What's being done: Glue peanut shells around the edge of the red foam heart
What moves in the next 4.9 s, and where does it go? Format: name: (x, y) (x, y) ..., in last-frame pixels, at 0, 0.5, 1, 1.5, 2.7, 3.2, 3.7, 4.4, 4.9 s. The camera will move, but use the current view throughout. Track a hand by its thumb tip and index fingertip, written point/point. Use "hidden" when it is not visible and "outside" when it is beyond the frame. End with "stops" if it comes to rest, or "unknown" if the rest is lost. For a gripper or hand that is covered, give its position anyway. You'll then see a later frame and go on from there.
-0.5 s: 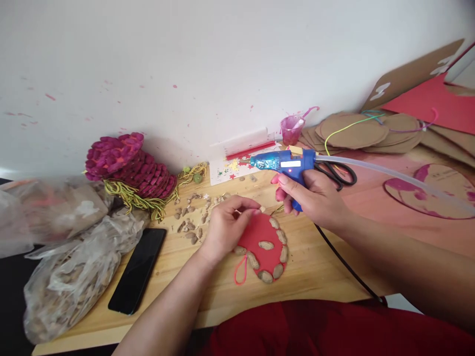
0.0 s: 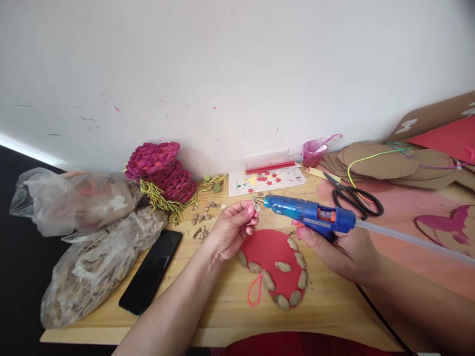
peanut shell piece: (256, 205) (253, 204) (254, 204) (254, 205) (254, 204) (249, 201) stops
left hand: (258, 209)/(254, 210) (254, 206)/(252, 209) (254, 207)/(251, 209) (255, 207)/(251, 209) (253, 207)/(250, 208) (249, 204)/(247, 206) stops

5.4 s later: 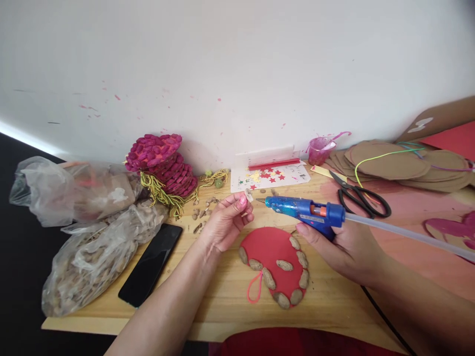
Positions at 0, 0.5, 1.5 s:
blue hot glue gun: (308, 211) (303, 197) (300, 198)
peanut shell piece: (249, 196) (283, 228) hidden
left hand: (251, 199)/(246, 202) (275, 227)/(282, 229) (275, 233)/(284, 234)
right hand: (300, 223)/(314, 239) (290, 205)/(295, 220) (291, 205)/(292, 219)

